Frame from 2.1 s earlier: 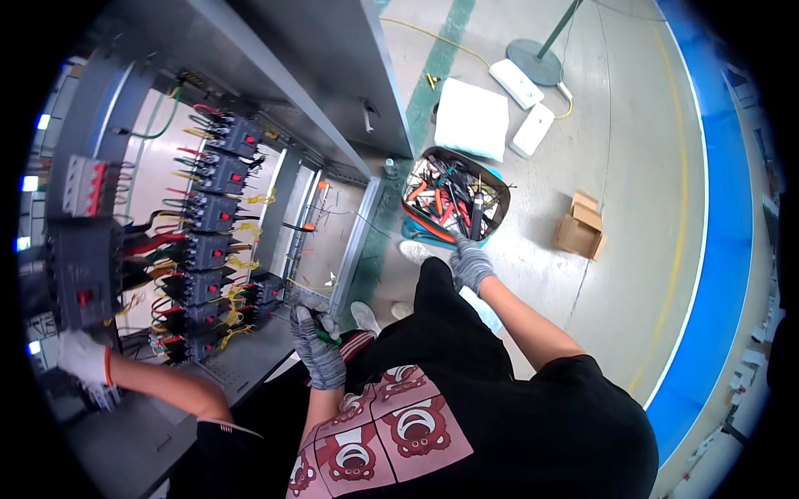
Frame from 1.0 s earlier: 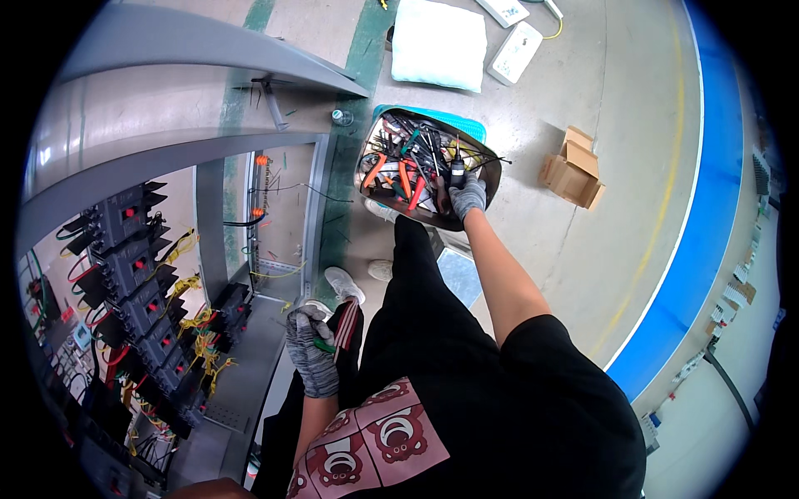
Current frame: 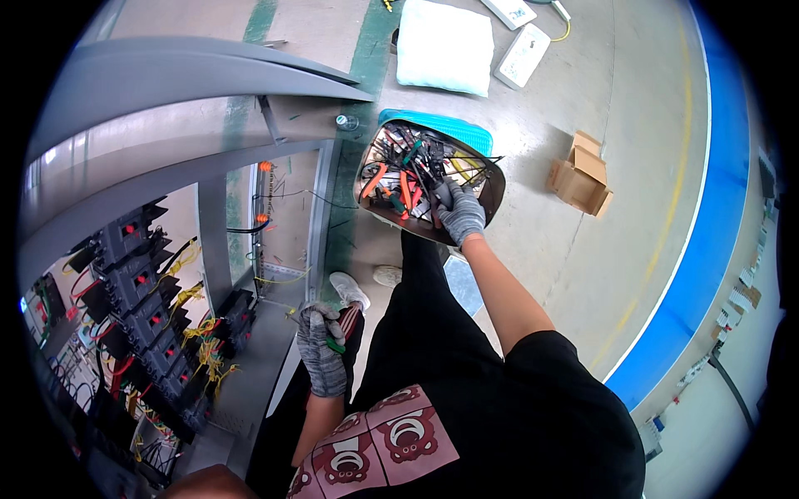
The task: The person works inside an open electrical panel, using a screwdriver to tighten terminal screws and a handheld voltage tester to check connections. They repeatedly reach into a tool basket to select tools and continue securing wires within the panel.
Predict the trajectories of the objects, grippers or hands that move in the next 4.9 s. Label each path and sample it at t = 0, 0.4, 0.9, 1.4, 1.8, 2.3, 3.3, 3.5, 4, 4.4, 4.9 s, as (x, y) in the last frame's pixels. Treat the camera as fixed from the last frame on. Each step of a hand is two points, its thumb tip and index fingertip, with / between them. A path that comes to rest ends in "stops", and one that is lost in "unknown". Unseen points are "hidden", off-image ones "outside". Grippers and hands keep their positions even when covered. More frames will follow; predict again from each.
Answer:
dark gray electric screwdriver: (442, 190) (467, 198) (261, 405) outside outside outside outside outside outside outside outside
green-handled screwdriver: (320, 336) (306, 378) (266, 478) (221, 473) (198, 468) (179, 462) (173, 456) hidden hidden hidden hidden
left hand: (314, 314)/(326, 312) (287, 356)/(299, 351) (234, 491)/(212, 441) outside (200, 491)/(186, 477) (165, 478)/(155, 456) (160, 468)/(153, 448) outside (136, 496)/(121, 491) stops
right hand: (442, 205)/(449, 181) (467, 203)/(454, 193) (261, 465)/(250, 448) outside outside outside outside outside outside outside outside

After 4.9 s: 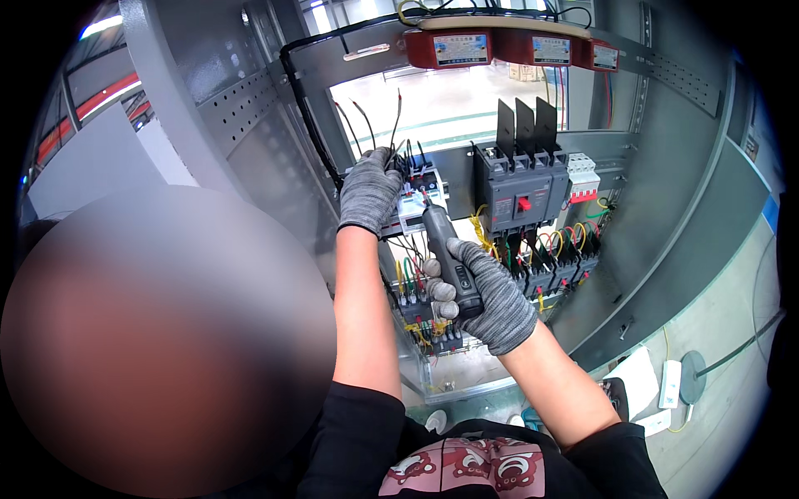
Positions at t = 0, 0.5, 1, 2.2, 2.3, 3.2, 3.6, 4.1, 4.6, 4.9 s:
dark gray electric screwdriver: (446, 249) (440, 252) (439, 254) (432, 256) (433, 254) (514, 294) (500, 291) (493, 280) (492, 331) (504, 325)
left hand: (392, 172)/(384, 152) (391, 172)/(381, 151) (405, 175)/(387, 157) (419, 167)/(381, 151) (421, 168)/(382, 152) (408, 172)/(387, 156) (398, 177)/(388, 171) (404, 171)/(392, 169) (398, 176)/(389, 174) (416, 158)/(377, 142)
right hand: (457, 244)/(438, 255) (444, 243)/(427, 253) (439, 246)/(431, 254) (417, 258)/(414, 263) (426, 252)/(418, 261) (502, 315)/(500, 289) (493, 317)/(484, 285) (490, 311)/(482, 279) (501, 342)/(481, 323) (509, 330)/(493, 307)

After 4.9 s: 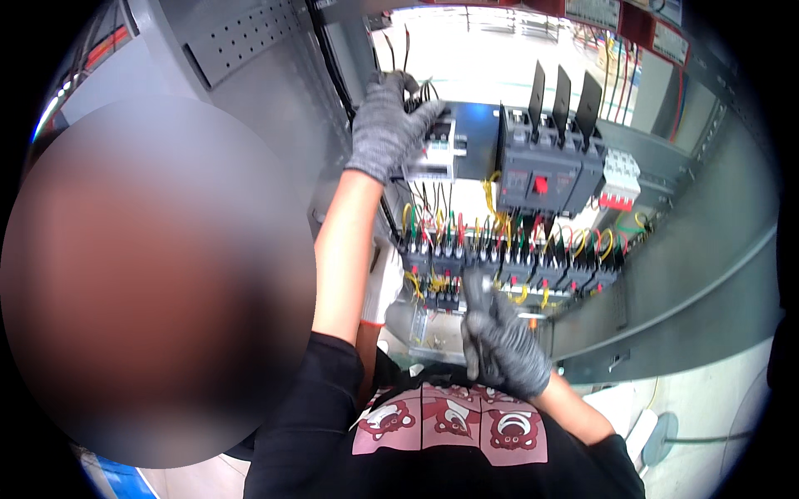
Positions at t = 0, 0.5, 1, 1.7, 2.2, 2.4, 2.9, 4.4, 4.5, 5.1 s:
dark gray electric screwdriver: (477, 309) (442, 226) (439, 219) (454, 198) (449, 194) (438, 193) (439, 196) (464, 155) (465, 154) (466, 149)
green-handled screwdriver: hidden (421, 90) (429, 89) (440, 89) (443, 89) (438, 87) (437, 93) (412, 99) stops
left hand: (440, 105)/(403, 80) (446, 117)/(419, 77) (447, 111)/(432, 81) (451, 112)/(440, 82) (448, 117)/(441, 80) (445, 115)/(438, 77) (445, 119)/(435, 77) (432, 110)/(411, 95) (432, 108)/(410, 93) (433, 113)/(417, 98)
right hand: (475, 318)/(477, 286) (431, 223)/(435, 215) (423, 215)/(434, 207) (436, 205)/(463, 176) (420, 200)/(462, 148) (400, 188)/(441, 148) (409, 186)/(437, 149) (444, 165)/(479, 123) stops

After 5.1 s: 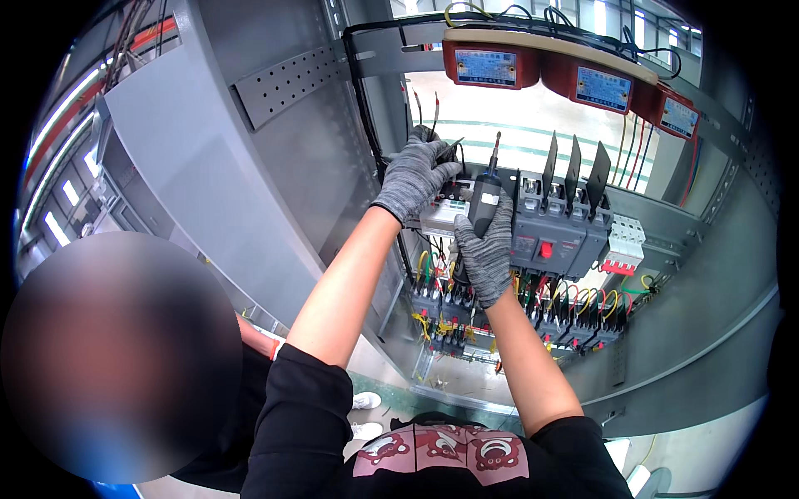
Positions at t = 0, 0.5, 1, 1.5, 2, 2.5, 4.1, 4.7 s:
dark gray electric screwdriver: (482, 207) (482, 207) (454, 296) (458, 274) (464, 278) (483, 363) (530, 493) (530, 497)
left hand: (455, 170)/(442, 152) (457, 162)/(440, 145) (456, 165)/(445, 150) (456, 165)/(440, 153) (456, 165)/(442, 152) (445, 163)/(441, 154) (624, 487)/outside (627, 475)/(609, 496)
right hand: (460, 219)/(496, 184) (461, 215)/(495, 184) (439, 302)/(451, 276) (447, 277)/(449, 263) (451, 278)/(456, 264) (469, 383)/(480, 346) outside/(530, 498) outside

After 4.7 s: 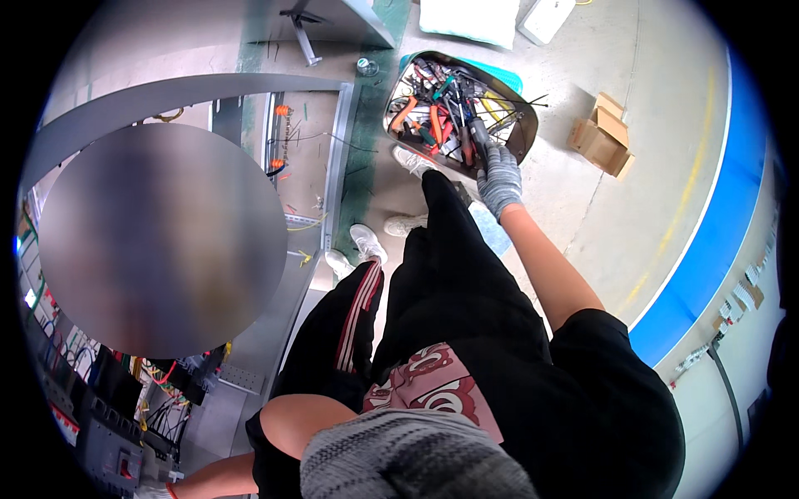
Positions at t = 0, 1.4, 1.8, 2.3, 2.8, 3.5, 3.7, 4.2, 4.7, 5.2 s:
green-handled screwdriver: hidden (243, 422) (154, 481) (166, 480) (157, 474) (199, 485) (202, 484) (190, 475) (179, 454) (170, 455)
left hand: outside/(461, 468) (210, 450)/(192, 411) (228, 477)/(207, 456) (213, 476)/(202, 469) (160, 487)/(156, 480) (144, 470)/(141, 468) (145, 471)/(140, 469) (146, 468)/(142, 468) (155, 478)/(152, 475) (154, 473)/(152, 471)
right hand: (486, 170)/(491, 143) (255, 411)/(247, 397) (161, 483)/(150, 477) (177, 482)/(163, 475) (167, 476)/(151, 473) (206, 485)/(190, 485) (210, 484)/(194, 484) (202, 478)/(186, 474) (186, 455)/(173, 452) (177, 458)/(164, 452)

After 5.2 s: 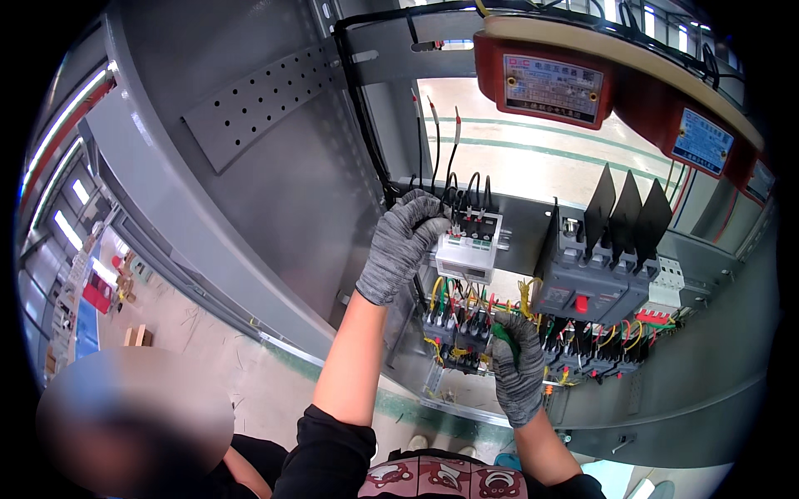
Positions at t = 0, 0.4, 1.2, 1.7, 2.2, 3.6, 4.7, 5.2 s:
green-handled screwdriver: (497, 326) (497, 322) (467, 291) (459, 286) (454, 275) (455, 275) (451, 282) (461, 283)
left hand: (445, 223)/(443, 215) (446, 223)/(442, 214) (457, 218)/(458, 211) (453, 217)/(454, 210) (457, 219)/(456, 211) (459, 217)/(454, 209) (457, 217)/(451, 203) (467, 255)/(461, 252)
right hand: (499, 342)/(501, 318) (500, 336)/(507, 311) (466, 310)/(474, 292) (458, 301)/(474, 283) (447, 305)/(459, 283) (458, 276)/(457, 255) (466, 262)/(461, 266) (471, 264)/(461, 264)

